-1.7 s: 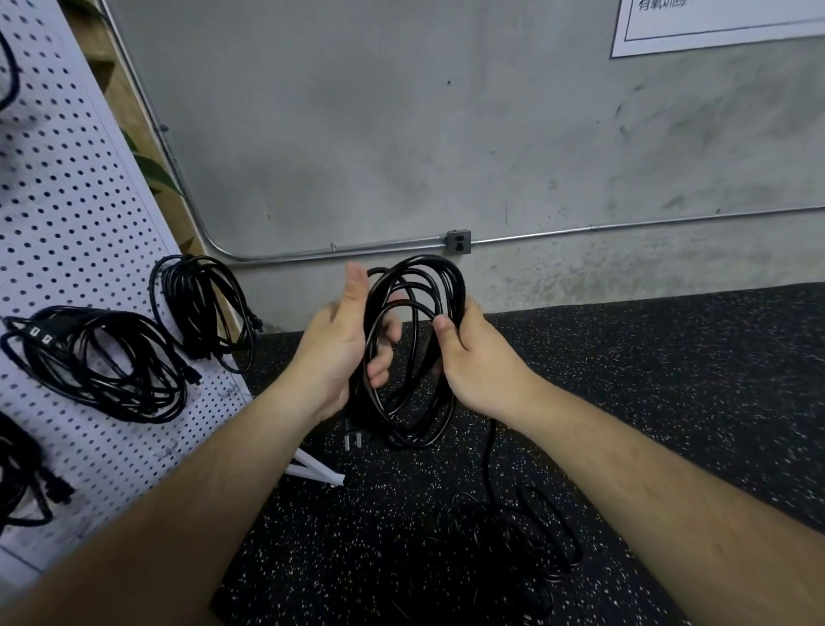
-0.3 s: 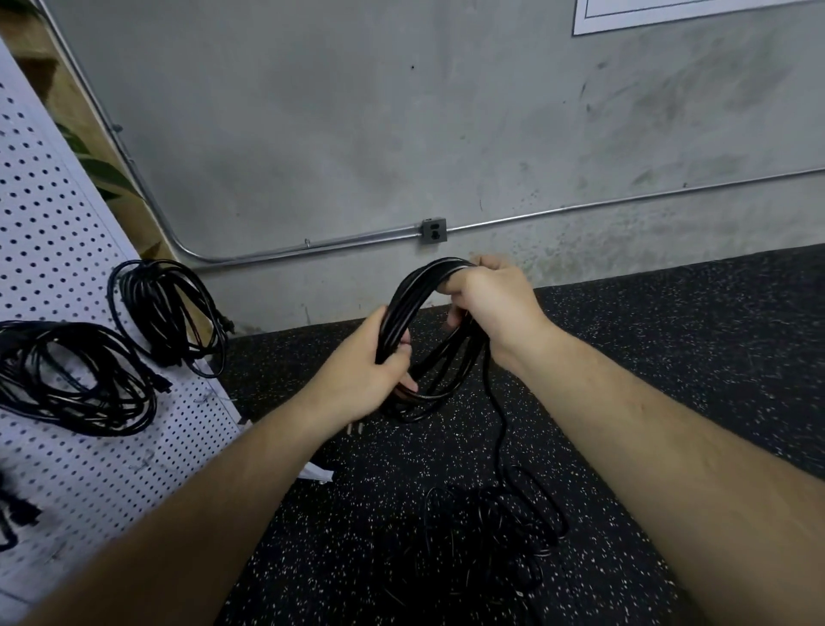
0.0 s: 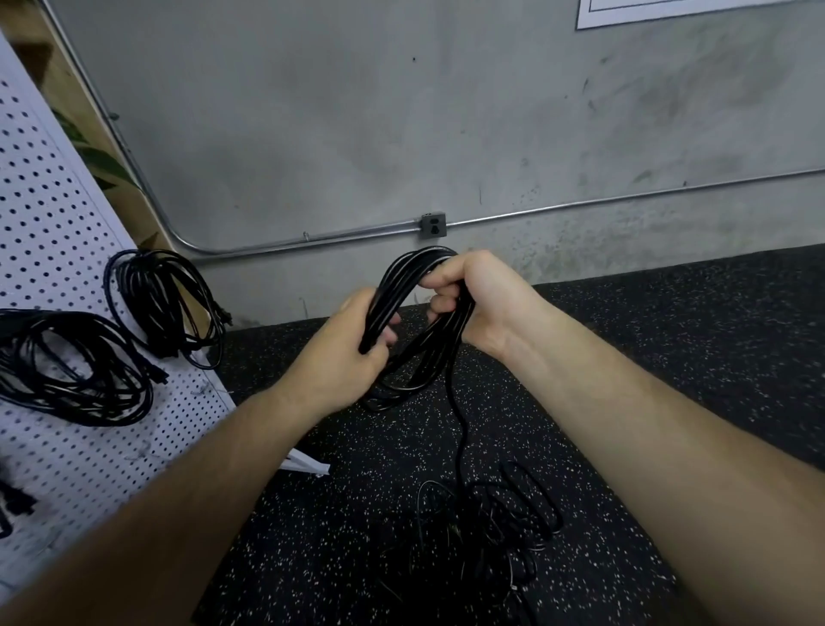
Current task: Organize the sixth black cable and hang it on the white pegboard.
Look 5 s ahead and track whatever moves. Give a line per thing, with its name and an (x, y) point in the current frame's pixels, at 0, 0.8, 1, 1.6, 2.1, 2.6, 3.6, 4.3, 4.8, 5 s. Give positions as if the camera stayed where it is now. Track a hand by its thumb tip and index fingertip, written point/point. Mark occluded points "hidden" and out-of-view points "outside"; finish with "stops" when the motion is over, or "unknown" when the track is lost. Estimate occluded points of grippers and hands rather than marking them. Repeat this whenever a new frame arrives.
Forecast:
long black power cable: (418, 325) (416, 338) (413, 337) (420, 340) (399, 334) (394, 319) (401, 321) (305, 253) (317, 277) (365, 303)
left hand: (387, 336)/(403, 311) (466, 374)/(462, 365) (474, 361)/(441, 373) (461, 356)/(463, 367) (408, 304)/(423, 314) (392, 290)/(401, 321) (390, 314)/(412, 316) (261, 217)/(284, 239) (321, 274)/(327, 286) (364, 293)/(371, 306)
right hand: (425, 288)/(452, 277) (402, 275)/(412, 272) (371, 280)/(381, 264) (384, 236)/(384, 259) (399, 261)/(399, 258) (403, 268)/(396, 276) (425, 204)/(424, 281) (398, 438)/(394, 442) (380, 396)/(363, 393) (388, 328)/(376, 320)

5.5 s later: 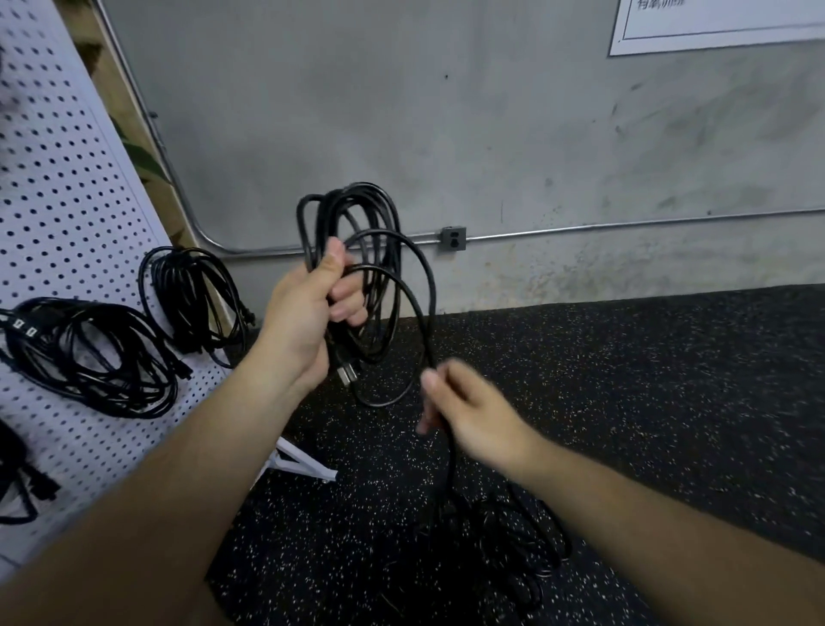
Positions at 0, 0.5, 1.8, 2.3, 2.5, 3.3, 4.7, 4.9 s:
long black power cable: (361, 281) (382, 304) (446, 338) (441, 322) (412, 300) (342, 304) (386, 304) (372, 302)
left hand: (341, 241)/(353, 264) (345, 239)/(372, 282) (457, 360)/(474, 364) (468, 352)/(468, 365) (441, 323)/(448, 324) (369, 298)/(380, 311) (428, 311)/(426, 321) (411, 307)/(410, 311)
right hand: (425, 380)/(426, 402) (456, 316)/(444, 340) (463, 312)/(445, 291) (440, 291)/(436, 246) (491, 286)/(462, 258) (469, 331)/(482, 334) (471, 398)/(449, 380) (438, 408)/(434, 406)

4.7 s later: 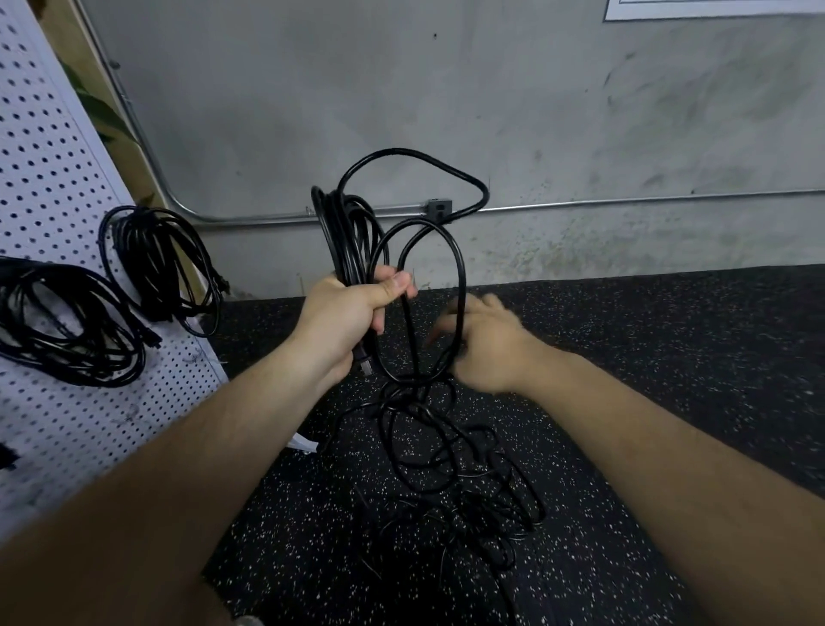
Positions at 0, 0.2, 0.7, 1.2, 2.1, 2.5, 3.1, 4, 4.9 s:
long black power cable: (363, 268) (348, 266) (287, 294) (314, 295) (415, 337) (402, 323) (389, 307) (344, 277) (306, 307)
left hand: (407, 276)/(405, 285) (389, 272)/(388, 276) (314, 280)/(314, 283) (310, 249)/(278, 236) (438, 320)/(446, 340) (403, 296)/(413, 318) (393, 277)/(405, 303) (337, 251)/(356, 271) (300, 276)/(318, 294)
right hand: (450, 366)/(428, 348) (416, 376)/(412, 374) (466, 310)/(477, 319) (459, 307)/(493, 332) (428, 284)/(439, 278) (440, 315)/(454, 315) (406, 354)/(451, 320) (522, 364)/(525, 373) (516, 247)/(510, 242)

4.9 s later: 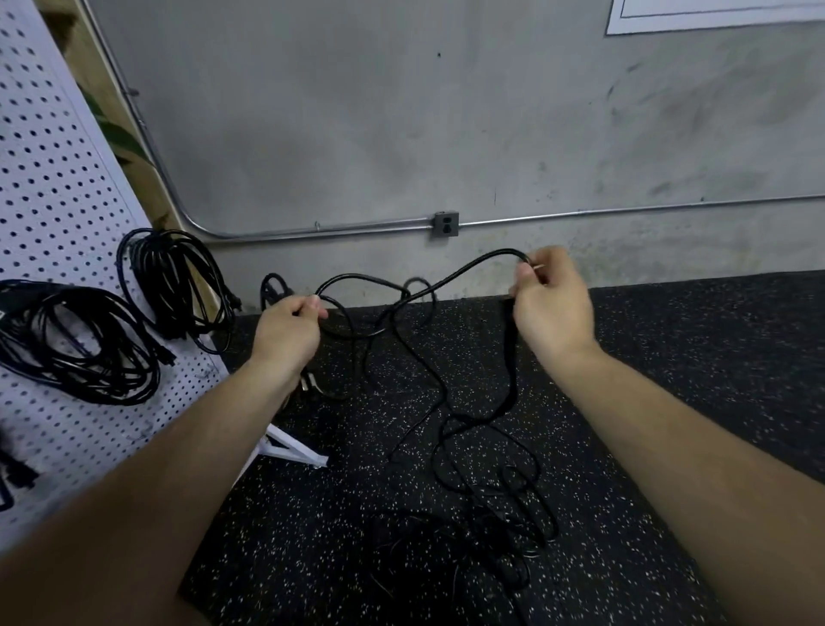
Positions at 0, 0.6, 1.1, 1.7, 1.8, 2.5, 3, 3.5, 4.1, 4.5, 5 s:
long black power cable: (316, 325) (359, 319) (339, 347) (334, 335) (349, 331) (389, 336) (375, 336) (383, 307) (346, 279) (367, 299) (431, 314)
left hand: (309, 294)/(327, 311) (350, 281)/(366, 301) (343, 319)/(349, 343) (330, 300)/(345, 321) (340, 294)/(356, 315) (389, 304)/(400, 327) (374, 309)/(385, 330) (380, 270)/(397, 271) (336, 241)/(329, 255) (347, 255)/(349, 279) (430, 338)/(409, 354)
right hand: (522, 263)/(517, 258) (407, 350)/(415, 359) (511, 234)/(495, 247) (566, 301)/(566, 317) (531, 338)/(529, 355) (438, 343)/(446, 364) (576, 264)/(570, 264) (443, 284)/(467, 349) (412, 270)/(402, 276) (409, 254)/(398, 246) (452, 267)/(457, 264)

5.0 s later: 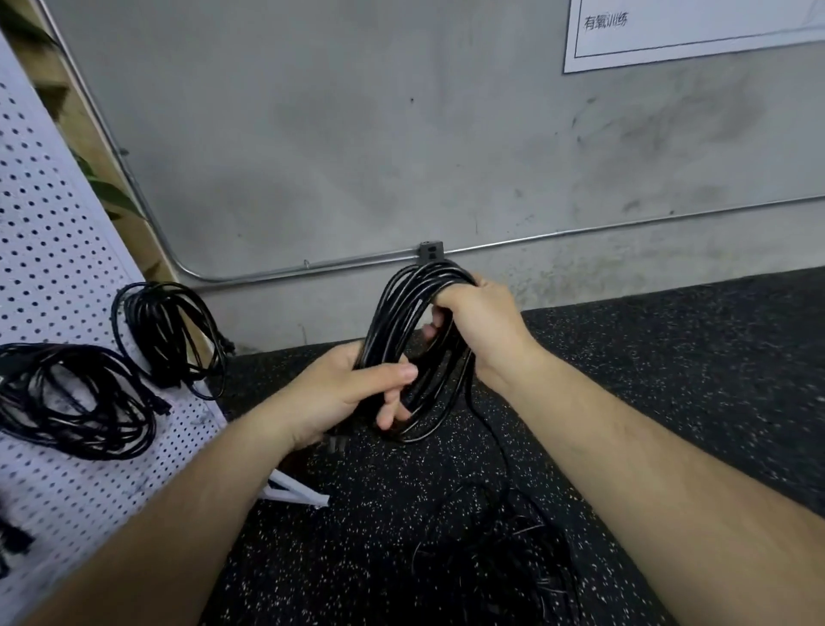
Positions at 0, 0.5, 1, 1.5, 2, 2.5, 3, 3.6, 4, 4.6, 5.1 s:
long black power cable: (415, 348) (420, 371) (314, 296) (325, 319) (339, 323) (349, 342) (396, 362) (409, 375) (321, 304) (334, 325) (379, 357)
left hand: (416, 371)/(397, 388) (407, 344)/(413, 370) (274, 258)/(287, 284) (331, 300)/(339, 327) (333, 285)/(334, 314) (306, 273)/(346, 323) (352, 290)/(365, 355) (395, 317)/(395, 361) (266, 249)/(290, 287) (316, 274)/(362, 321) (368, 288)/(369, 335)
right hand: (432, 303)/(436, 300) (412, 307)/(420, 319) (413, 413)/(420, 426) (390, 406)/(373, 404) (399, 344)/(424, 352) (437, 279)/(420, 328) (439, 266)/(408, 287) (421, 281)/(412, 337) (382, 429)/(382, 436) (383, 436)/(362, 428) (371, 342)/(417, 334)

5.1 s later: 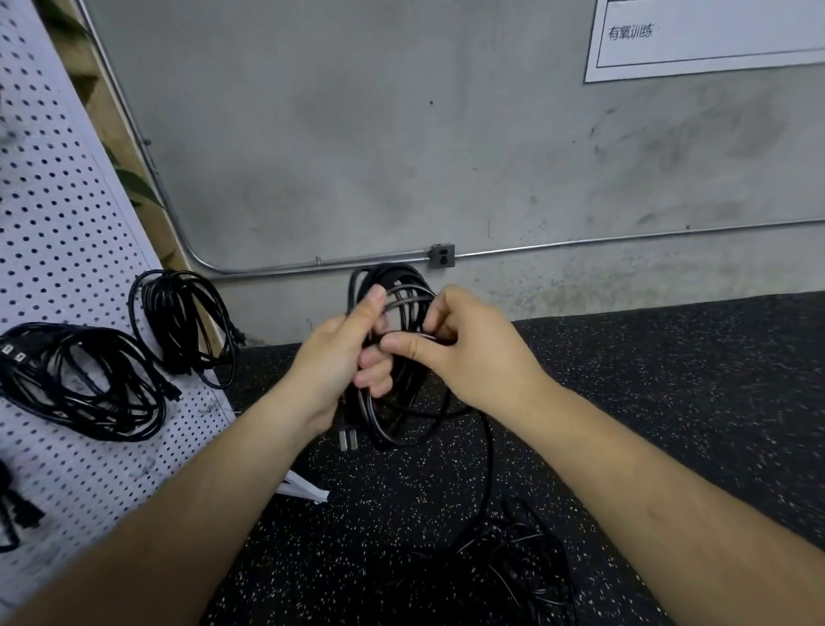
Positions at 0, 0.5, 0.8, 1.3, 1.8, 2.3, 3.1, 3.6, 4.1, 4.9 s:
long black power cable: (392, 355) (352, 334) (377, 357) (398, 375) (426, 376) (444, 410) (383, 365) (374, 363) (368, 345) (377, 335)
left hand: (385, 286)/(383, 333) (321, 264)/(332, 310) (346, 275)/(374, 327) (379, 300)/(384, 338) (430, 328)/(416, 362) (432, 378)/(436, 387) (370, 293)/(341, 307) (351, 282)/(324, 306) (325, 252)/(371, 283) (380, 302)/(380, 336)
right hand: (385, 340)/(430, 334) (437, 341)/(429, 356) (448, 317)/(442, 319) (402, 333)/(409, 313) (429, 316)/(435, 338) (434, 357)/(433, 352) (397, 403)/(393, 383) (374, 378)/(371, 372) (389, 343)/(378, 357) (397, 335)/(383, 345)

